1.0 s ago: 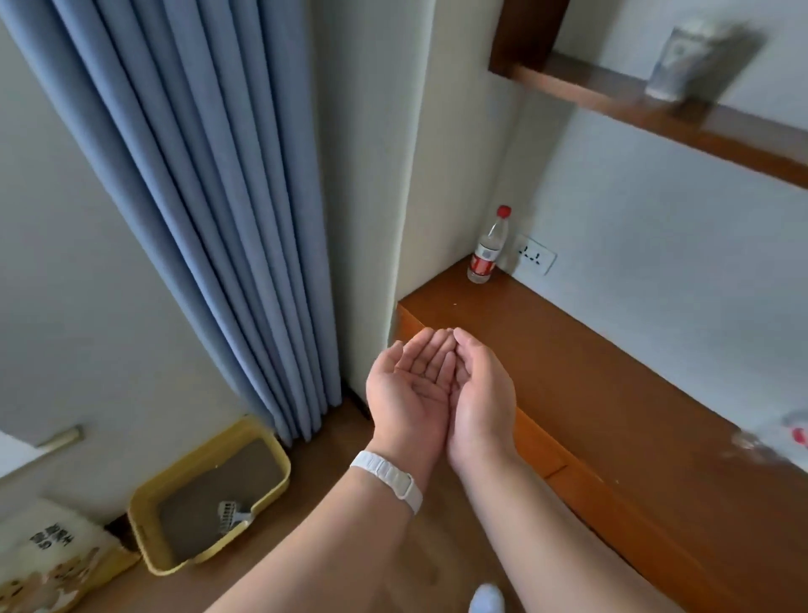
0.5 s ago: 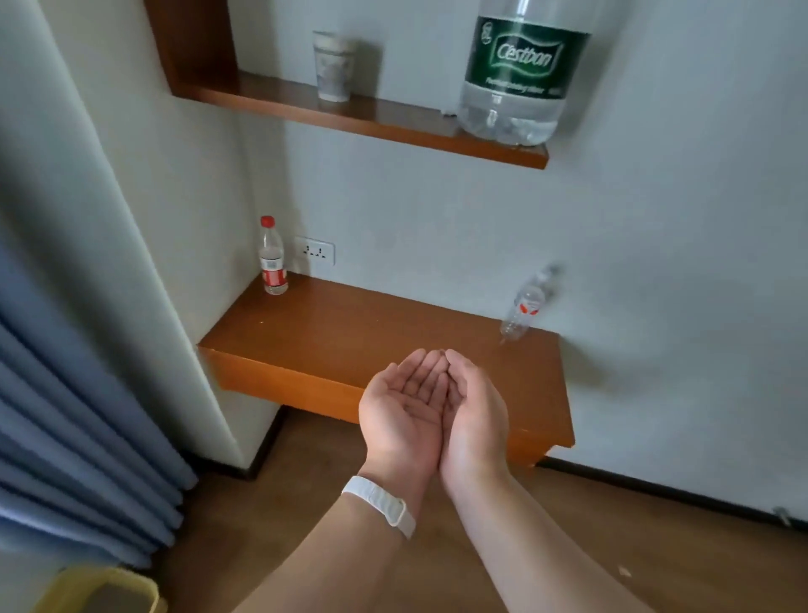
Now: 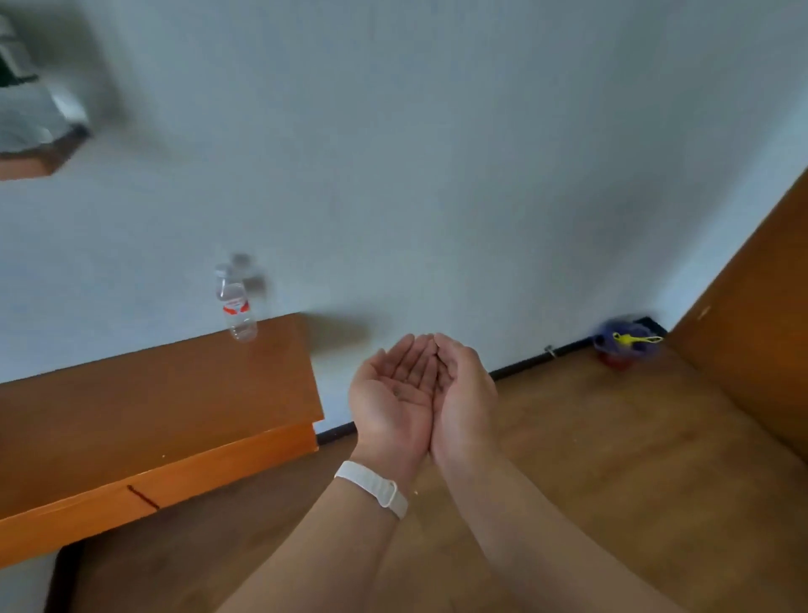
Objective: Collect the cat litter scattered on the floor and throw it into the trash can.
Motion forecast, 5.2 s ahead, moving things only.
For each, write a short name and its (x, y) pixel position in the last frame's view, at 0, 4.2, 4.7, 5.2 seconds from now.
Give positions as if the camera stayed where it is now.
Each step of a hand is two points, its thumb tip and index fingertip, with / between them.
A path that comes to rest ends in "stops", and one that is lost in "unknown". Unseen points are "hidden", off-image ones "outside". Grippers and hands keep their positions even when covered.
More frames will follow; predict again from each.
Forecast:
small bunch of cat litter granules: (405, 394) (697, 248) (661, 306) hidden
left hand: (390, 357)/(419, 342) (687, 241)/(692, 238) (653, 298)/(658, 295) (633, 323)/(636, 322)

